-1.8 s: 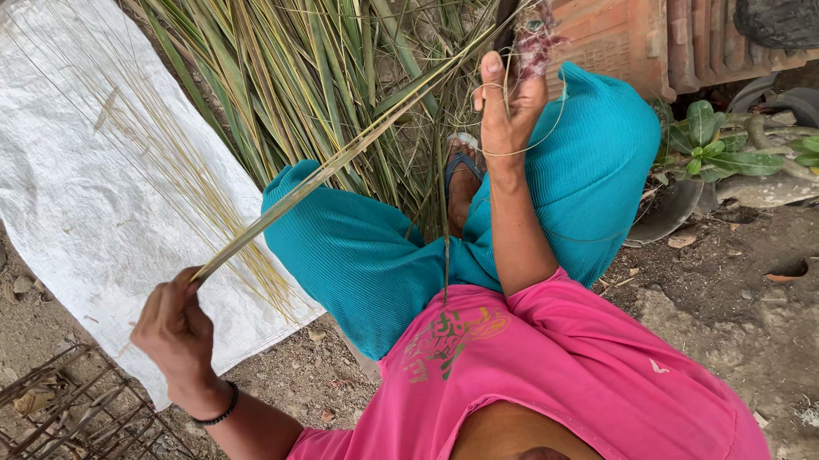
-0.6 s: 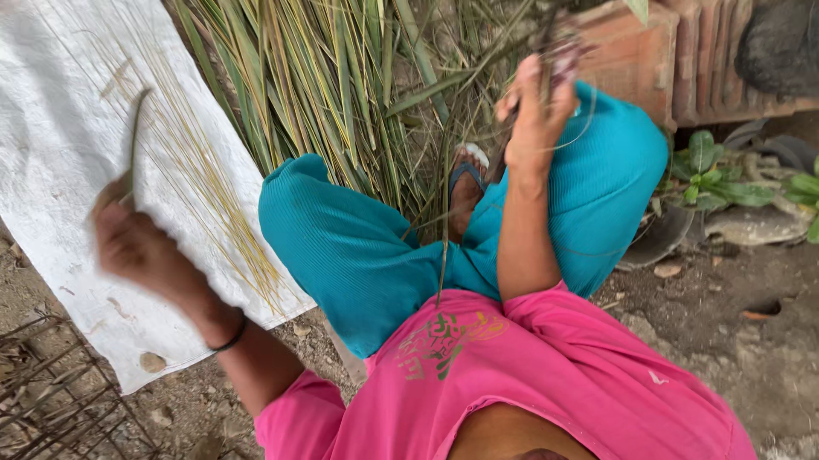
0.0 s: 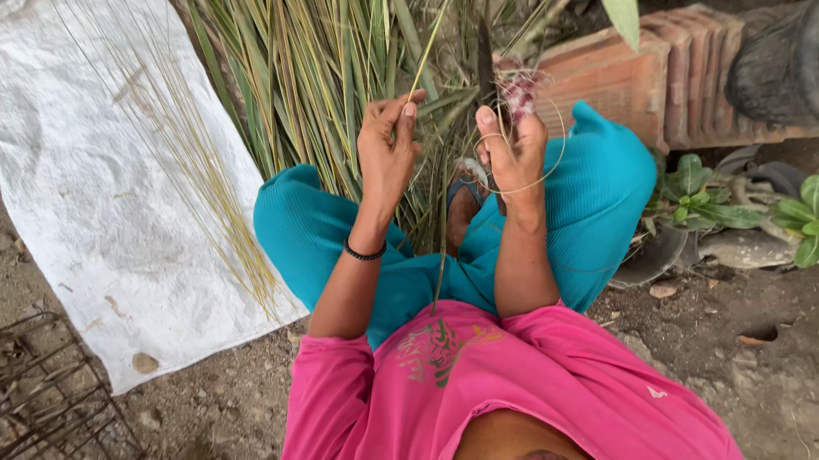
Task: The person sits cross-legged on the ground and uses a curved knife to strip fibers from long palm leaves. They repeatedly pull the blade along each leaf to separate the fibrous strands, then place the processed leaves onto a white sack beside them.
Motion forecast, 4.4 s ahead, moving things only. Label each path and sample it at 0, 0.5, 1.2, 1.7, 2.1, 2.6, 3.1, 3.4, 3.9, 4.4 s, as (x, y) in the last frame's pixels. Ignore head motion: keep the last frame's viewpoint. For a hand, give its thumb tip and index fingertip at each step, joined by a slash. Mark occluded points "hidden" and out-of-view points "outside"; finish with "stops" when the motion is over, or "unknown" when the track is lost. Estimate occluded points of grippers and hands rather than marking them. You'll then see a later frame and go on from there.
dark-bladed knife: (490, 102) (447, 120) (446, 122) (443, 128) (443, 127) (486, 118) (501, 98) (548, 90) (538, 97) (414, 184)
long palm leaf with yellow midrib: (429, 49) (436, 58) (447, 70) (443, 84) (440, 85) (459, 134) (446, 161) (443, 178) (377, 150) (420, 94)
left hand: (410, 108)/(417, 96) (420, 114)/(422, 108) (427, 135)/(430, 136) (419, 153)/(422, 152) (418, 161)/(420, 160) (414, 224)/(418, 224) (378, 272)/(385, 274) (333, 310)/(341, 312) (264, 333)/(270, 328) (380, 177)/(380, 172)
right hand: (483, 112)/(481, 117) (441, 134)/(440, 110) (448, 138)/(447, 130) (452, 148)/(446, 136) (445, 145)/(442, 135) (487, 117)/(486, 130) (500, 111)/(497, 111) (542, 90)/(535, 94) (534, 93)/(528, 89) (415, 202)/(411, 173)

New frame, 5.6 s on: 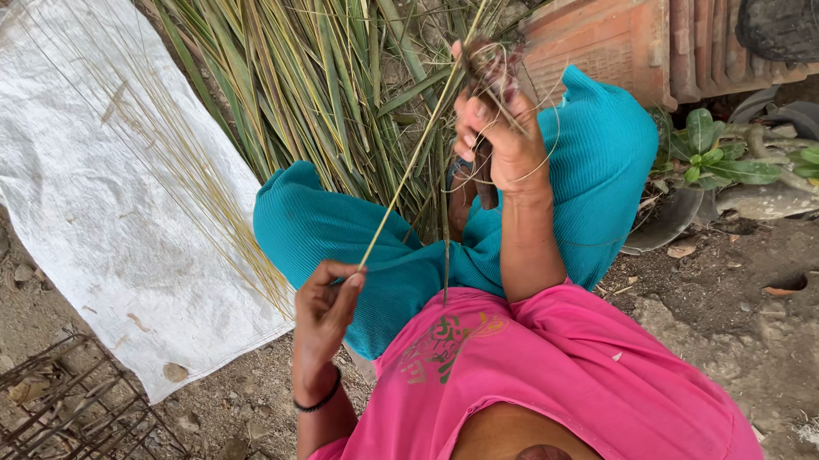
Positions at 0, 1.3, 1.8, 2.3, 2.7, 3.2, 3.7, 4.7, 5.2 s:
dark-bladed knife: (479, 102) (449, 107) (471, 101) (505, 91) (505, 88) (544, 63) (576, 68) (449, 123) (550, 79)
long palm leaf with yellow midrib: (425, 138) (421, 128) (427, 141) (443, 145) (445, 161) (449, 165) (392, 166) (396, 135) (319, 136)
left hand: (355, 277)/(358, 274) (402, 187)/(384, 156) (382, 221)/(386, 209) (367, 257)/(371, 247) (375, 259)/(383, 252) (355, 278)/(363, 272) (260, 289)/(266, 278) (335, 241)/(341, 234) (105, 315)/(125, 303)
right hand: (470, 103)/(465, 49) (452, 133)/(449, 113) (465, 119)/(469, 57) (501, 106)/(513, 41) (509, 108)/(504, 43) (538, 91)/(544, 36) (594, 72)/(583, 64) (439, 132)/(425, 84) (558, 59)/(546, 58)

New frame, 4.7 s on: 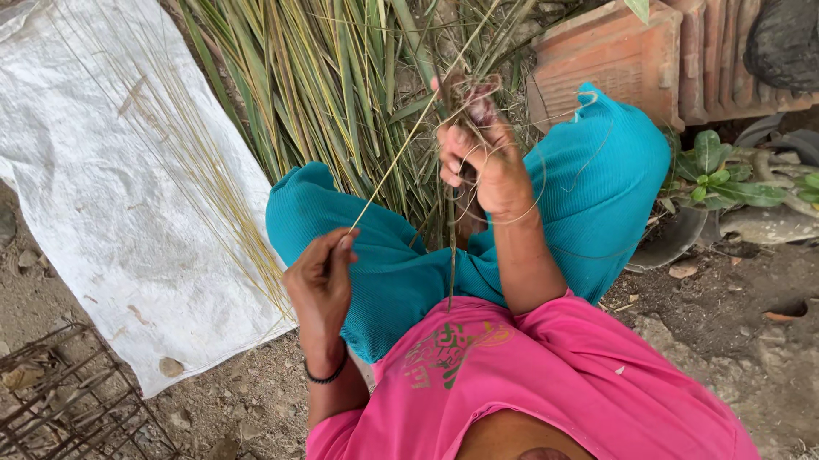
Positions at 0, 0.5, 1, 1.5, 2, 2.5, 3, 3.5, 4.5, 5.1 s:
dark-bladed knife: (463, 128) (563, 91) (460, 123) (398, 156) (419, 128) (446, 117) (462, 121) (465, 122) (456, 117) (432, 132)
long palm leaf with yellow midrib: (409, 138) (336, 133) (224, 126) (223, 129) (270, 117) (388, 110) (368, 177) (406, 230) (397, 224) (382, 231)
left hand: (343, 239)/(349, 232) (112, 300)/(132, 289) (84, 178)/(63, 153) (161, 157)/(158, 136) (195, 161)/(199, 131) (395, 102)/(398, 83) (399, 126)/(407, 112) (428, 169)/(435, 153) (426, 146)/(436, 123) (416, 142)/(413, 123)
right hand: (454, 135)/(441, 90) (572, 72)/(560, 71) (454, 111)/(443, 76) (393, 139)/(366, 121) (434, 102)/(416, 120) (457, 106)/(441, 98) (459, 121)/(449, 114) (467, 125)/(460, 71) (458, 120)/(448, 84) (433, 151)/(426, 138)

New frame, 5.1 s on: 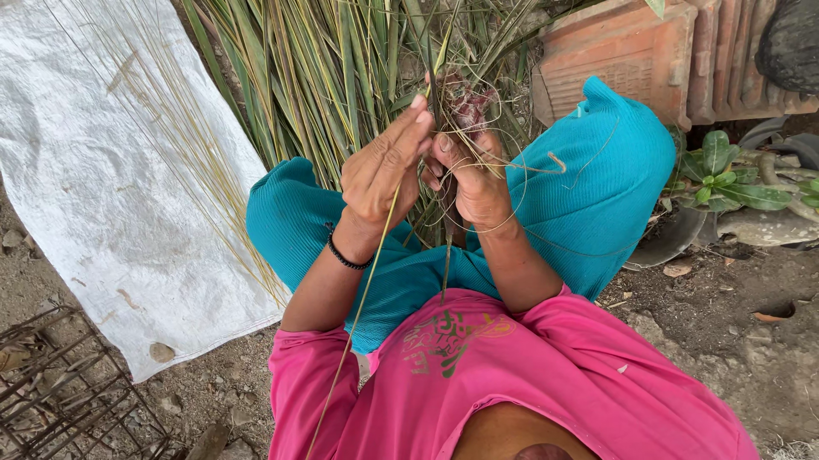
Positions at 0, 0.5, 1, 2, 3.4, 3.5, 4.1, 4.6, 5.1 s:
dark-bladed knife: (442, 121) (465, 99) (462, 118) (457, 119) (450, 119) (474, 104) (432, 124) (432, 123) (470, 104)
long palm leaf with yellow midrib: (388, 224) (406, 228) (386, 225) (400, 233) (440, 59) (450, 82) (431, 50) (436, 47) (457, 69)
left hand: (426, 132)/(425, 112) (443, 152)/(445, 134) (414, 142)/(411, 125) (421, 154)/(434, 137) (422, 131)/(404, 71) (428, 135)/(427, 102) (405, 117)/(416, 123) (408, 119)/(414, 117) (415, 150)/(425, 150)
right hand: (443, 142)/(435, 128) (471, 103)/(462, 110) (467, 127)/(461, 79) (460, 130)/(454, 133) (459, 133)/(439, 83) (476, 116)/(464, 63) (440, 144)/(433, 126) (433, 135)/(430, 126) (467, 104)/(464, 69)

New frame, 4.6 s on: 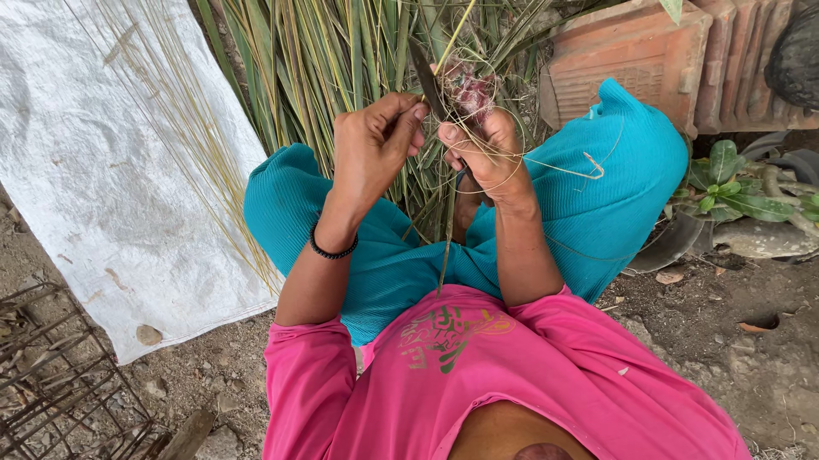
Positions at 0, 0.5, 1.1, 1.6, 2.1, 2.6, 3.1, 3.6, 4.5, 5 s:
dark-bladed knife: (443, 115) (483, 99) (504, 98) (466, 109) (490, 113) (539, 83) (524, 66) (547, 83) (550, 41) (524, 51)
long palm leaf with yellow midrib: (453, 38) (473, 62) (188, 136) (208, 201) hidden hidden hidden hidden hidden hidden
heap of leaf scraps and fibers: (493, 45) (493, 45) (493, 45) (493, 45) (493, 45) (493, 45) (503, 38) (508, 29) (520, 51) (523, 58)
left hand: (420, 109)/(426, 108) (425, 141)/(434, 142) (212, 221)/(222, 219) (246, 268)/(251, 268) (218, 230)/(208, 227) (492, 176)/(454, 140) (501, 78)/(478, 61) (479, 28)/(473, 38) (513, 115)/(523, 87) (464, 60)/(468, 29)
right hand: (444, 127)/(440, 119) (481, 98)/(479, 63) (518, 63)/(516, 55) (469, 71)/(469, 68) (504, 61)/(480, 77) (519, 91)/(534, 87) (509, 94)/(527, 86) (527, 74)/(540, 62) (531, 27)/(537, 26) (509, 34)/(514, 32)

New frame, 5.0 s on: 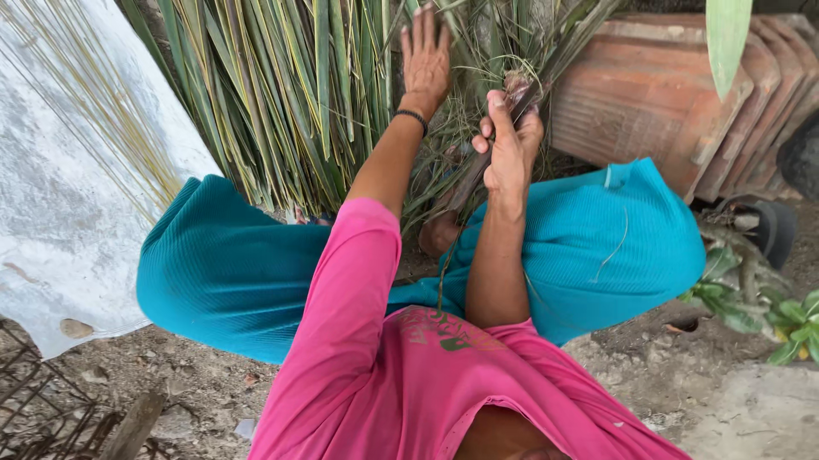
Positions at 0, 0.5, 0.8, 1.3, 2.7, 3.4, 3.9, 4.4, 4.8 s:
dark-bladed knife: (509, 121) (491, 135) (452, 136) (453, 144) (467, 138) (455, 134) (441, 147) (432, 145) (384, 173)
long green palm leaf: hidden hidden hidden hidden hidden (370, 68) (364, 75) (311, 168) (310, 163)
heap of leaf scraps and fibers: (499, 57) (499, 62) (499, 62) (499, 62) (499, 112) (499, 132) stops
left hand: (431, 55)/(441, 14) (426, 84)/(413, 48) (362, 119)/(347, 74) (354, 126)/(356, 93) (411, 126)/(436, 104) (413, 130)/(419, 115) (411, 139)/(399, 133) (303, 171)/(315, 155) (282, 141)/(286, 135)
right hand: (496, 96)/(501, 91) (486, 98)/(494, 88) (439, 111)/(445, 106) (439, 131)/(444, 127) (456, 130)/(466, 119) (431, 141)/(452, 130) (426, 139)/(441, 128) (419, 144)/(427, 138) (362, 172)/(362, 170)

